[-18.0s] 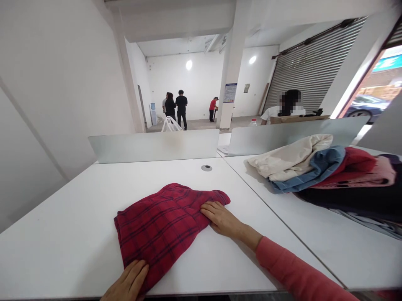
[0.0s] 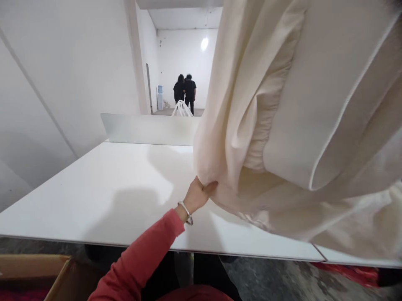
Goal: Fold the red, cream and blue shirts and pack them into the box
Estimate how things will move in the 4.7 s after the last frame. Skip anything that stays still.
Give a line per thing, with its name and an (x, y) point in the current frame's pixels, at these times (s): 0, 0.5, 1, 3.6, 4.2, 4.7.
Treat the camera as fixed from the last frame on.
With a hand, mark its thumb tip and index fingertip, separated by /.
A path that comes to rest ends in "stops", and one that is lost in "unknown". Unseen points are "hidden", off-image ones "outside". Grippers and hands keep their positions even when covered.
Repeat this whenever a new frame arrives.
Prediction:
cream zip-up shirt with badge: (295, 125) (227, 163) (192, 195) (208, 205) (208, 207) (212, 207)
left hand: (219, 186)/(212, 176) (130, 92)/(136, 93) (151, 95)/(152, 91) (195, 234)/(201, 231) (201, 239)/(206, 236) (203, 238)/(208, 227)

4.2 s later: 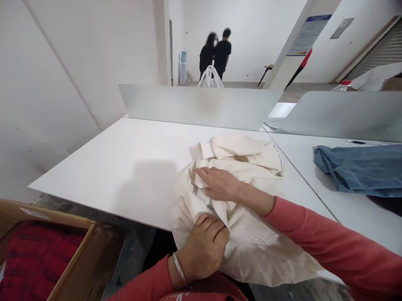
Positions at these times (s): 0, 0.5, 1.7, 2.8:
cream zip-up shirt with badge: (236, 205) (244, 209) (254, 209) (257, 210)
left hand: (223, 239)/(230, 236) (228, 243)/(237, 232) (274, 166)/(270, 171) (272, 162)/(264, 163)
right hand: (205, 187)/(196, 172) (290, 165)/(287, 157) (230, 248)/(219, 240) (221, 240)/(215, 224)

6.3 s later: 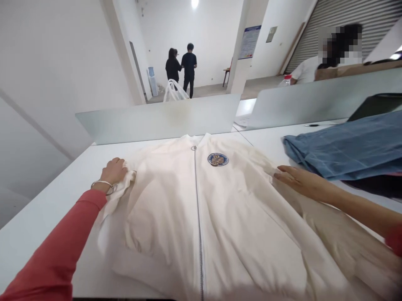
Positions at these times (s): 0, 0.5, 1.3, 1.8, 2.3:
cream zip-up shirt with badge: (210, 217) (213, 206) (213, 206) (212, 205) (215, 205)
left hand: (132, 164)/(132, 159) (204, 177)/(202, 167) (177, 165)/(175, 158) (123, 190)/(127, 188) (143, 291)/(142, 238)
right hand: (274, 173)/(274, 168) (240, 165)/(243, 158) (244, 168)/(243, 158) (243, 197)/(238, 185) (269, 226)/(264, 204)

